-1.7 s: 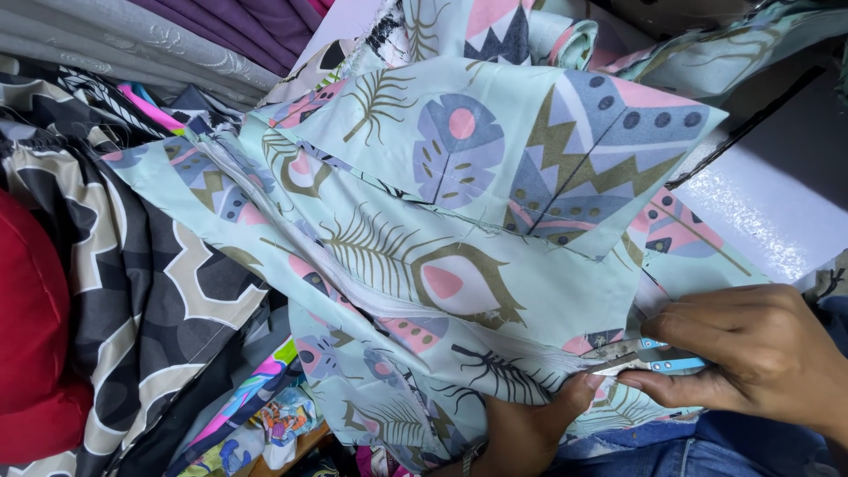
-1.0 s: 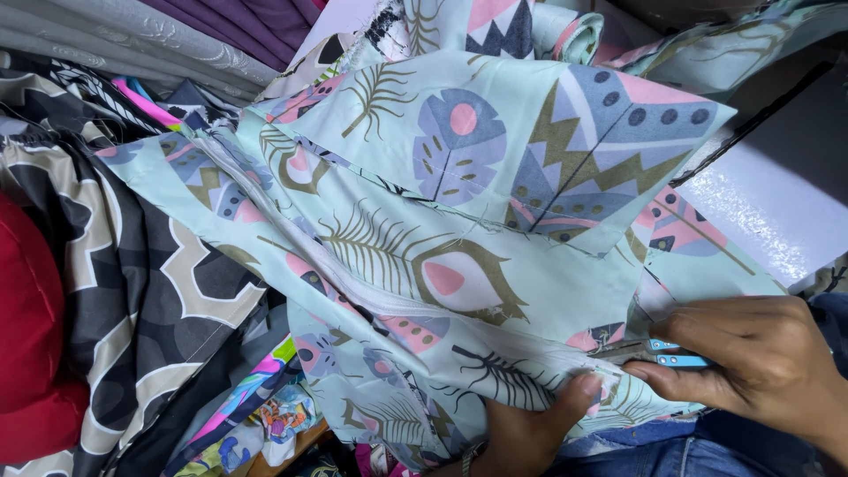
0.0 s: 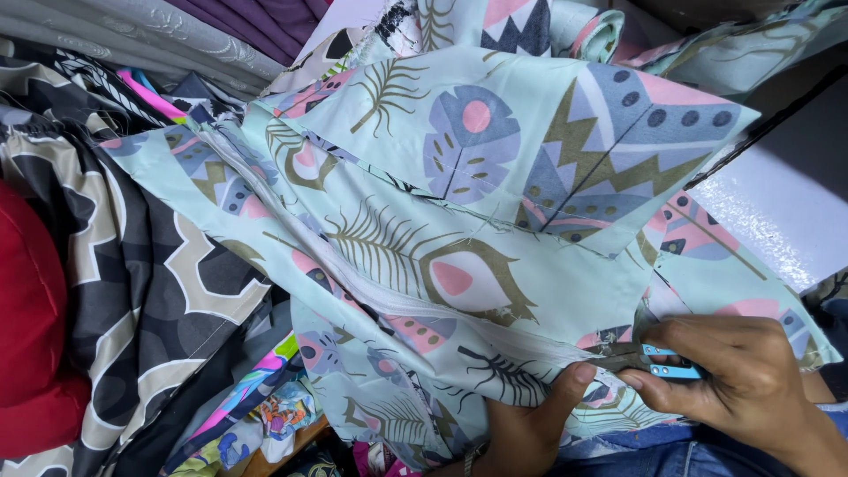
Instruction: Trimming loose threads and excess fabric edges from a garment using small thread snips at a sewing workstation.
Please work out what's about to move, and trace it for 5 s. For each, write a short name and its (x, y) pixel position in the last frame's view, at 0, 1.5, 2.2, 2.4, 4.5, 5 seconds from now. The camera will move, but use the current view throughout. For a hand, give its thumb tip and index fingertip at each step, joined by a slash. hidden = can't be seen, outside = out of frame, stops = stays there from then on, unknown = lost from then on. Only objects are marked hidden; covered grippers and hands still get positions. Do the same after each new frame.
blue-handled thread snips: (649, 360) (668, 367) (666, 371) (664, 367) (727, 278) (563, 277)
mint feather-print garment with zipper: (432, 260) (432, 259) (432, 259) (431, 260) (464, 249) (471, 240)
left hand: (582, 366)/(533, 300) (604, 372)/(544, 305) (603, 374)/(553, 309) (605, 371)/(544, 305) (445, 305)/(423, 267) (462, 301)/(444, 269)
right hand: (626, 380)/(646, 342) (647, 389)/(677, 348) (640, 392)/(668, 354) (648, 388)/(669, 350) (675, 307)/(676, 278) (555, 308)/(570, 256)

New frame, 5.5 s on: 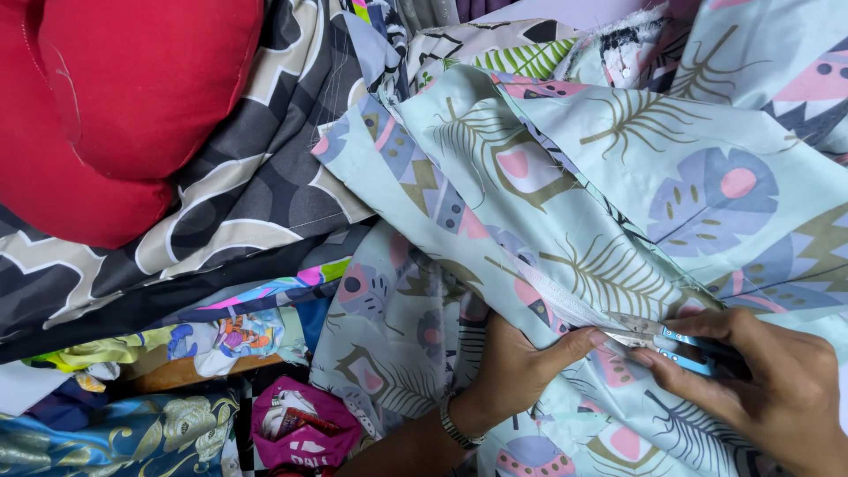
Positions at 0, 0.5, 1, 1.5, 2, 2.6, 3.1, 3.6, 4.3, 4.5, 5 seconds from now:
blue-handled thread snips: (673, 346) (675, 342) (675, 341) (672, 342) (673, 339) (665, 339) (659, 335) (656, 337) (641, 333) (636, 325) (639, 325)
mint feather-print garment with zipper: (636, 281) (633, 278) (631, 277) (630, 279) (628, 278) (625, 275) (621, 275) (621, 277) (616, 275) (611, 273) (605, 274)
left hand: (601, 329)/(582, 285) (605, 328)/(578, 283) (605, 328)/(586, 283) (599, 326)/(573, 270) (602, 325)/(578, 276) (582, 312)/(564, 281) (577, 313)/(555, 262) (577, 314)/(560, 266) (538, 290)/(532, 286) (552, 301)/(535, 275) (555, 305)/(532, 267)
right hand: (646, 369)/(691, 334) (651, 357)/(683, 331) (649, 363)/(693, 332) (647, 368)/(687, 333) (649, 359)/(679, 328) (636, 357)/(677, 330) (634, 349)/(669, 326) (629, 352)/(661, 328) (616, 344)/(658, 322) (614, 339)/(651, 315) (613, 334)/(645, 317)

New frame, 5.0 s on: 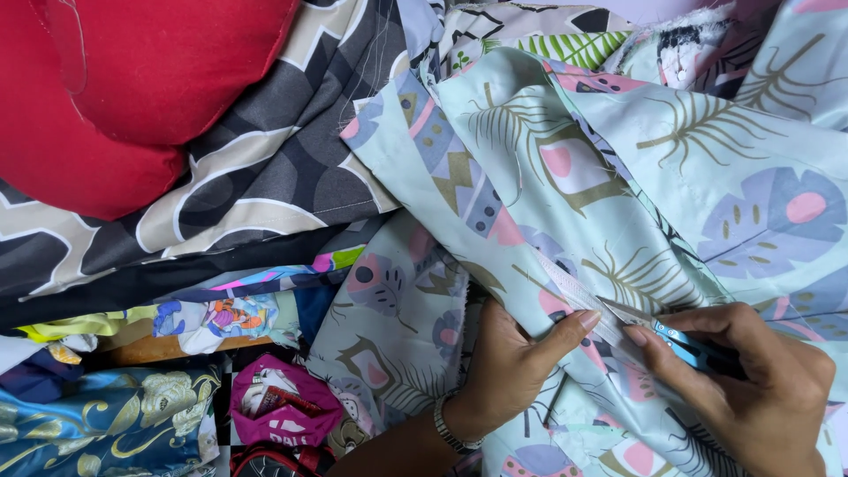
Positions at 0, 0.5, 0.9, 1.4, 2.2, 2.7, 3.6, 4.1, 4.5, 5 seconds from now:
blue-handled thread snips: (668, 337) (670, 336) (668, 333) (732, 322) (742, 318) (630, 317) (637, 315) (654, 316) (639, 313) (647, 317)
mint feather-print garment with zipper: (652, 284) (651, 284) (651, 284) (652, 288) (665, 291) (646, 276) (640, 271) stops
left hand: (594, 312)/(569, 268) (596, 311)/(586, 299) (595, 310)/(586, 297) (578, 306)/(553, 282) (569, 298)/(535, 253) (556, 303)/(542, 258) (562, 299)/(550, 261) (565, 299)/(549, 257) (564, 299)/(554, 269) (567, 302)/(556, 265)
right hand: (639, 343)/(675, 328) (640, 350)/(676, 324) (637, 345)/(673, 323) (711, 320)/(736, 309) (716, 305)/(745, 314) (596, 325)/(641, 316) (609, 323)/(643, 310) (634, 319)/(657, 315) (611, 321)/(643, 313) (626, 315)/(648, 319)

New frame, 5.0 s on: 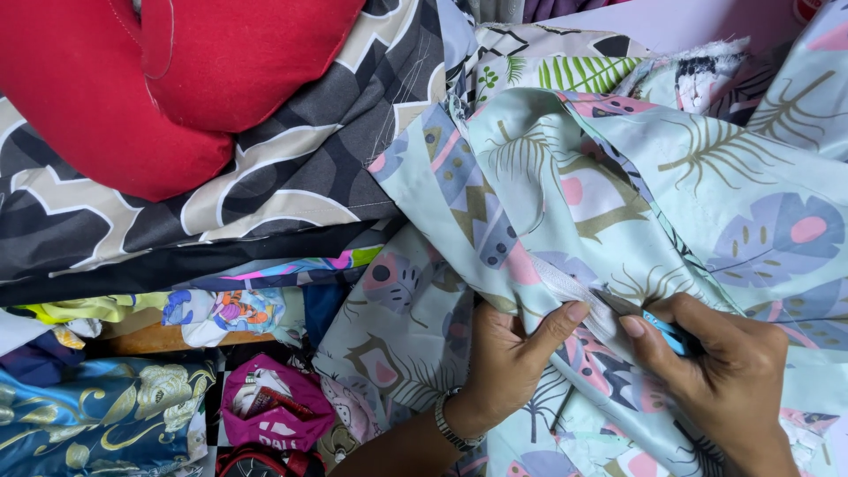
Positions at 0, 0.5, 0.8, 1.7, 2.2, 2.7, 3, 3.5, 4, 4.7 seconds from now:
blue-handled thread snips: (655, 326) (647, 322) (657, 324) (659, 330) (701, 330) (650, 344) (661, 341) (632, 311) stops
mint feather-print garment with zipper: (652, 281) (652, 279) (654, 279) (655, 282) (653, 284) (635, 282) (638, 283) (636, 272) (624, 262) (620, 265)
left hand: (582, 305)/(572, 269) (582, 304)/(566, 269) (583, 304)/(570, 266) (598, 316)/(572, 271) (589, 308)/(573, 281) (459, 255)/(461, 226) (545, 285)/(463, 221) (550, 285)/(482, 213) (551, 288)/(473, 213) (553, 290)/(470, 213)
right hand: (635, 323)/(656, 328) (623, 326)/(652, 324) (634, 323)/(661, 322) (630, 336)/(662, 333) (664, 337)/(699, 327) (635, 334)/(665, 347) (630, 333)/(666, 349) (604, 318)/(649, 320) (599, 316)/(643, 314) (603, 311)/(638, 314)

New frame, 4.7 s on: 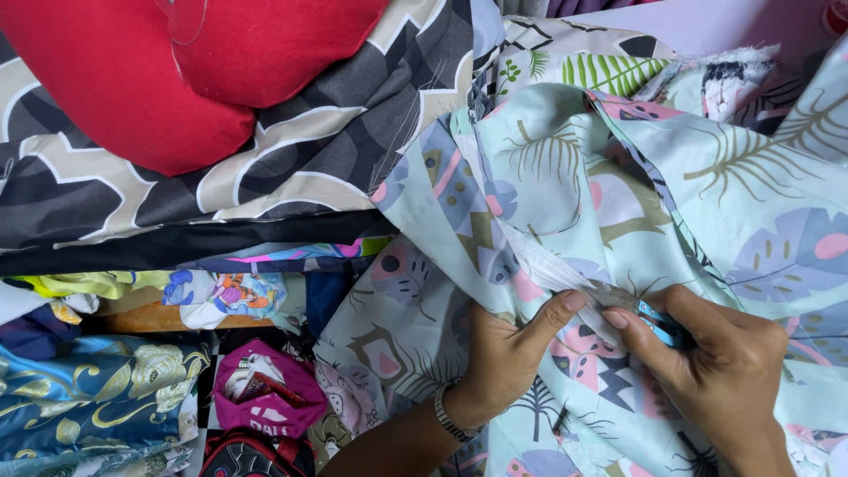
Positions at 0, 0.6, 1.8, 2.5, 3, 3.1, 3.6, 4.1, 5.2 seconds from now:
blue-handled thread snips: (644, 315) (645, 318) (614, 321) (616, 271) (689, 249) (689, 252) (669, 282) (622, 297) (671, 262)
mint feather-print garment with zipper: (649, 270) (652, 271) (610, 290) (644, 292) (653, 295) (656, 302) (662, 291) (675, 273) (655, 293)
left hand: (577, 292)/(494, 209) (582, 295)/(544, 228) (495, 260)/(465, 216) (533, 272)/(501, 218) (534, 287)/(465, 209) (576, 321)/(498, 218) (552, 286)/(519, 232) (554, 292)/(526, 227) (559, 300)/(528, 230)
right hand: (620, 315)/(656, 320) (617, 323)/(653, 322) (579, 335)/(622, 317) (565, 262)/(573, 265) (635, 231)/(645, 238) (638, 232)/(646, 244) (653, 291)/(644, 307) (594, 312)/(631, 304) (656, 270)/(658, 294)

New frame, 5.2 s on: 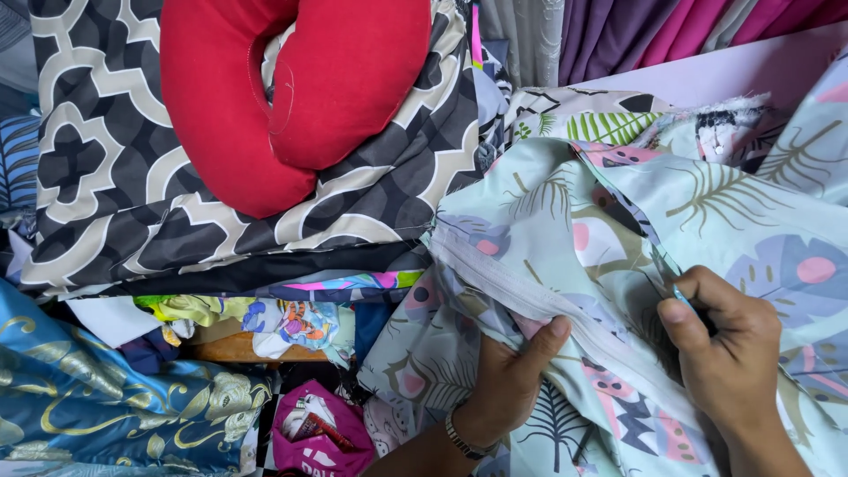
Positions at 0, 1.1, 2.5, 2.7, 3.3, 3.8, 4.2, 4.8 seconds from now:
blue-handled thread snips: (677, 294) (654, 291) outside outside outside outside outside (745, 462)
mint feather-print garment with zipper: (636, 313) (605, 326) (724, 398) (691, 377) (687, 357) (667, 358) (668, 356) (662, 343)
left hand: (563, 325)/(537, 265) (431, 278)/(430, 257) (454, 416)/(450, 368) outside/(710, 423) (579, 332)/(580, 287) (634, 362)/(629, 360) (599, 336)/(620, 360) (601, 330)/(621, 354)
right hand: (660, 301)/(671, 327) (598, 317)/(650, 310) outside outside outside outside outside (711, 465)/(756, 457)

